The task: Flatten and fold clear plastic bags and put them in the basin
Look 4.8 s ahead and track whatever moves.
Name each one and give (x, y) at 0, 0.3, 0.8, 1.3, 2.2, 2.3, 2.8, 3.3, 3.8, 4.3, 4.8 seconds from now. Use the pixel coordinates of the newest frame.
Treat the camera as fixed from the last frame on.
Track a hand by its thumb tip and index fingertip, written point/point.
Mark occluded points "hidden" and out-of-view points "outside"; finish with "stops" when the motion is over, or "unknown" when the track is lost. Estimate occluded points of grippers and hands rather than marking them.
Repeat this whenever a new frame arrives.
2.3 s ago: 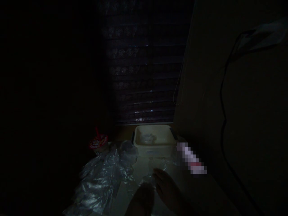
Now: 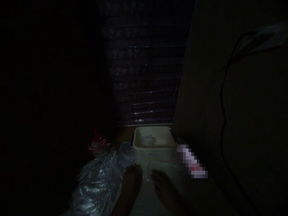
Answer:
clear plastic bag: (149, 187) (149, 188) (148, 186) (149, 183) (150, 186) (149, 186) (150, 187) (153, 191) (152, 192) (152, 193) (149, 196)
left hand: (137, 172)/(140, 172) (140, 168)/(142, 168) (138, 166)/(139, 160) (138, 176)/(142, 170) (148, 191)/(149, 177) (153, 197)/(154, 183) (162, 209)/(158, 191) unknown
right hand: (157, 185)/(149, 177) (156, 185)/(149, 177) (156, 185)/(149, 177) (157, 185)/(149, 177) (157, 185)/(150, 176) (158, 184)/(151, 174) (164, 185)/(157, 174) (174, 185)/(168, 175) (175, 185)/(170, 175) (174, 185)/(170, 176) (152, 180)/(148, 179)

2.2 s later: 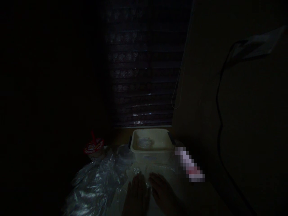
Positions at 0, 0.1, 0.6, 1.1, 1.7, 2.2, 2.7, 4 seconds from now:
clear plastic bag: (148, 190) (147, 191) (148, 191) (151, 195) (150, 196) (149, 197) (146, 201) (145, 204)
left hand: (146, 195)/(147, 181) (150, 201)/(152, 187) (160, 214)/(156, 195) unknown
right hand: (155, 189)/(148, 180) (156, 188)/(149, 177) (162, 189)/(155, 178) (172, 190)/(166, 179) (173, 189)/(168, 179) (172, 189)/(168, 180) (150, 184)/(146, 183) (130, 179)/(128, 174)

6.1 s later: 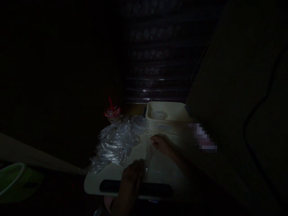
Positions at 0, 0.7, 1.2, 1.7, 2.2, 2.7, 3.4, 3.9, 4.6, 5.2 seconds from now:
left hand: (140, 174)/(144, 162) (144, 188)/(146, 170) (145, 197)/(150, 180) (147, 201)/(152, 182) (151, 207)/(152, 184) (150, 208)/(152, 187) (149, 206)/(151, 187) (140, 182)/(141, 166) (154, 171)/(154, 156) (171, 195)/(175, 184)
right hand: (155, 144)/(150, 140) (155, 143)/(150, 140) (142, 166)/(142, 142) (147, 142)/(146, 133) (143, 156)/(145, 138) (145, 145)/(145, 134) (143, 153)/(144, 138) (156, 144)/(155, 136) (157, 152)/(155, 141) (182, 143)/(180, 143)

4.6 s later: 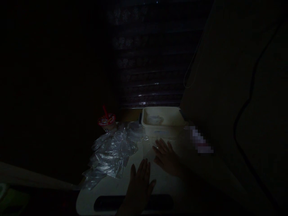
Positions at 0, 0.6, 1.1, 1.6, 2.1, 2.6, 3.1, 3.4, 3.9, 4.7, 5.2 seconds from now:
left hand: (153, 181)/(152, 164) (172, 207)/(175, 193) (174, 203)/(174, 188) (177, 206)/(177, 194) (162, 171)/(164, 160) (161, 165)/(164, 154) (161, 162)/(162, 158) (160, 162)/(161, 158) (161, 162)/(163, 155) (167, 172)/(169, 160) (167, 171)/(169, 161)
right hand: (155, 160)/(152, 148) (179, 148)/(177, 148) (176, 149)/(176, 149) (165, 150)/(163, 147) (165, 148)/(163, 151) (178, 168)/(176, 156) (175, 166)/(171, 156) (175, 171)/(170, 162) (174, 171)/(170, 165) (175, 176)/(170, 170) (179, 177)/(172, 170)

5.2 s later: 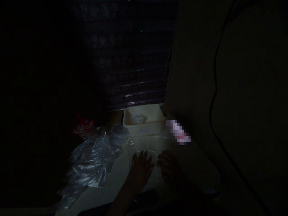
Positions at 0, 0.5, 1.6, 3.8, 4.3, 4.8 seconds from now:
clear plastic bag: (146, 163) (146, 163) (147, 163) (148, 169) stops
left hand: (152, 169)/(154, 158) (150, 167)/(152, 154) (149, 165)/(148, 153) (137, 204)/(143, 191) (139, 207)/(144, 191) (139, 192)/(143, 179)
right hand: (163, 171)/(157, 166) (166, 174)/(159, 171) (157, 177)/(150, 163) (168, 207)/(163, 194) unknown

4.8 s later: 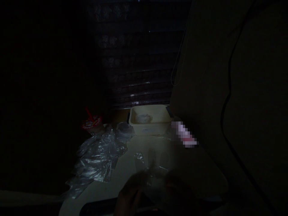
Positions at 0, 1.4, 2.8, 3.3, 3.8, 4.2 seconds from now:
left hand: (143, 191)/(146, 178) (138, 167)/(138, 161) (144, 176)/(145, 161) stops
right hand: (170, 190)/(165, 181) (165, 172)/(163, 160) (165, 171)/(162, 162) (165, 171)/(162, 162) (166, 171)/(165, 163) (167, 170)/(165, 162)

